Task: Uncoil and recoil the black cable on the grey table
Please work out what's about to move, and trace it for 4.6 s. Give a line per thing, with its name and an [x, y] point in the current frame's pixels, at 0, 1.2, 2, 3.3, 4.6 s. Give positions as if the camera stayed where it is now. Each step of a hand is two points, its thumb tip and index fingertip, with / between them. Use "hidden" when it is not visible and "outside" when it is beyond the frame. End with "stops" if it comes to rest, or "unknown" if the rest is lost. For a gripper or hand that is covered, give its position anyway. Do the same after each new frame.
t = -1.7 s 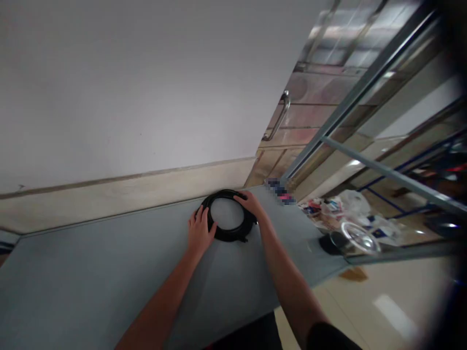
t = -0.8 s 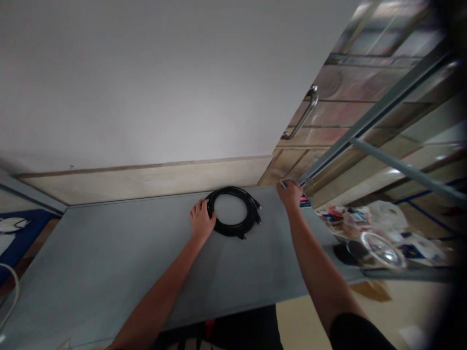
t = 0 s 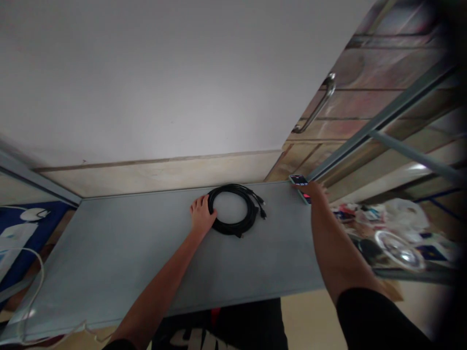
coiled bundle of black cables: [232, 209] [188, 251] [182, 248] [224, 204] [231, 204]
left hand: [213, 209]/[208, 195] [171, 245]/[166, 228] [178, 279]/[172, 250] [224, 230]/[220, 217] [201, 206]/[202, 199]
right hand: [293, 179]/[312, 182] [212, 245]/[219, 225] [204, 242]/[212, 222] [244, 201]/[247, 191] [245, 177]/[243, 173]

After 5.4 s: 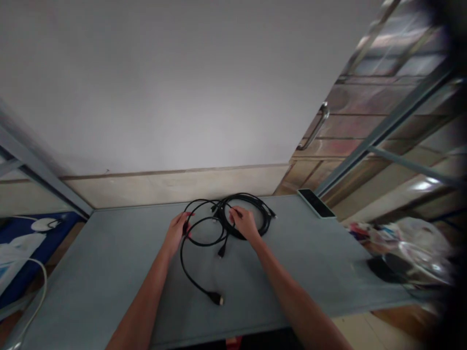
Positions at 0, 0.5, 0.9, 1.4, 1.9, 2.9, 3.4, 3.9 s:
single black HDMI cable: [204, 234] [200, 241] [202, 242] [188, 235] [183, 237] [178, 241] [184, 241] [194, 251]
left hand: [189, 214]/[194, 215] [184, 212]/[187, 213] [183, 214]/[186, 211] [173, 212]/[171, 209] [173, 217]/[170, 214] [170, 219]/[166, 217] [168, 216]/[166, 214] unknown
right hand: [231, 210]/[231, 217] [219, 228]/[217, 237] [224, 218]/[228, 208] [240, 218]/[233, 213] [253, 221]/[255, 222] [255, 217]/[248, 211] [235, 229]/[222, 221] [234, 217]/[225, 216]

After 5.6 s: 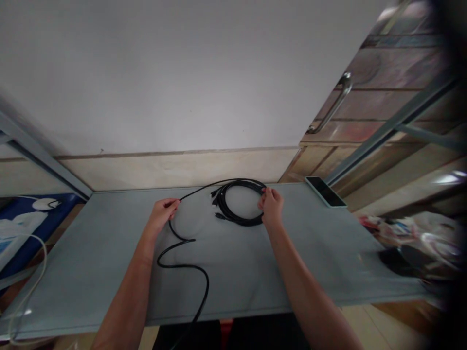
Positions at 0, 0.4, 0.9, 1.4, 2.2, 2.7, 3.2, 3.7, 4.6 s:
single black HDMI cable: [182, 233] [193, 233] [198, 242] [196, 247] [189, 219] [192, 225] [187, 230] [193, 231] [207, 224]
left hand: [181, 201]/[181, 202] [189, 201]/[193, 197] [199, 208]/[202, 203] [200, 210]/[204, 206] [182, 214]/[183, 216] [185, 214]/[191, 216] [186, 213]/[192, 216] [201, 224]/[204, 228] [195, 241]/[208, 227]
right hand: [267, 185]/[264, 191] [236, 196]/[231, 203] [233, 199]/[228, 202] [219, 208]/[216, 205] [273, 186]/[266, 190] [250, 191]/[242, 199] [224, 209]/[216, 219] [227, 208]/[220, 212] [274, 183]/[268, 190]

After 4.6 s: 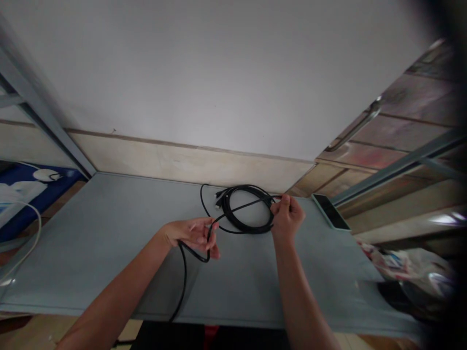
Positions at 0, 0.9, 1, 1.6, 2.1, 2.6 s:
single black HDMI cable: [212, 225] [205, 214] [210, 216] [209, 233] [204, 228] [198, 233]
left hand: [202, 241]/[215, 228] [194, 192]/[193, 200] [192, 191]/[193, 198] [195, 199]/[190, 200] [193, 192]/[195, 191] [170, 225]/[172, 227]
right hand: [288, 194]/[278, 200] [297, 193]/[287, 199] [286, 192]/[278, 198] [226, 217]/[223, 224] [229, 216]/[221, 213] [237, 218]/[227, 196]

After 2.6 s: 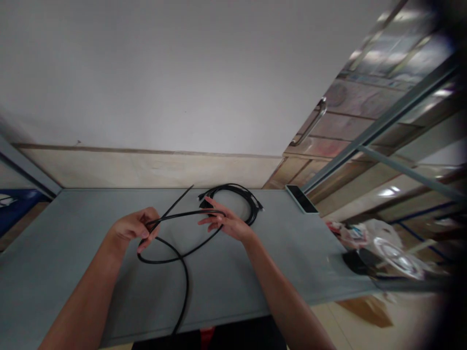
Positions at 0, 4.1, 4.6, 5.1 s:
single black HDMI cable: [180, 238] [200, 222] [192, 246] [194, 248]
left hand: [149, 235]/[151, 236] [185, 206]/[198, 218] unknown

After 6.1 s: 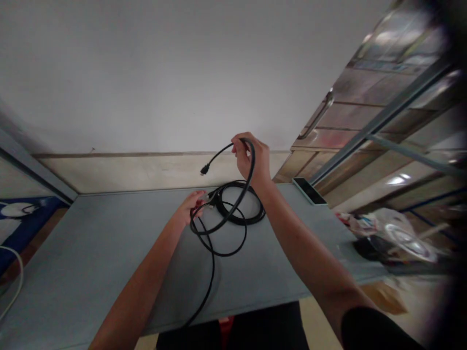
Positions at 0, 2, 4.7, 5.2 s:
single black HDMI cable: [222, 214] [230, 246] [193, 213] [201, 197]
left hand: [205, 191]/[207, 192] [217, 211]/[216, 216] [120, 189]/[128, 203] unknown
right hand: [236, 139]/[231, 144] [324, 257]/[333, 246] [291, 195]/[298, 191] [206, 199]/[205, 211]

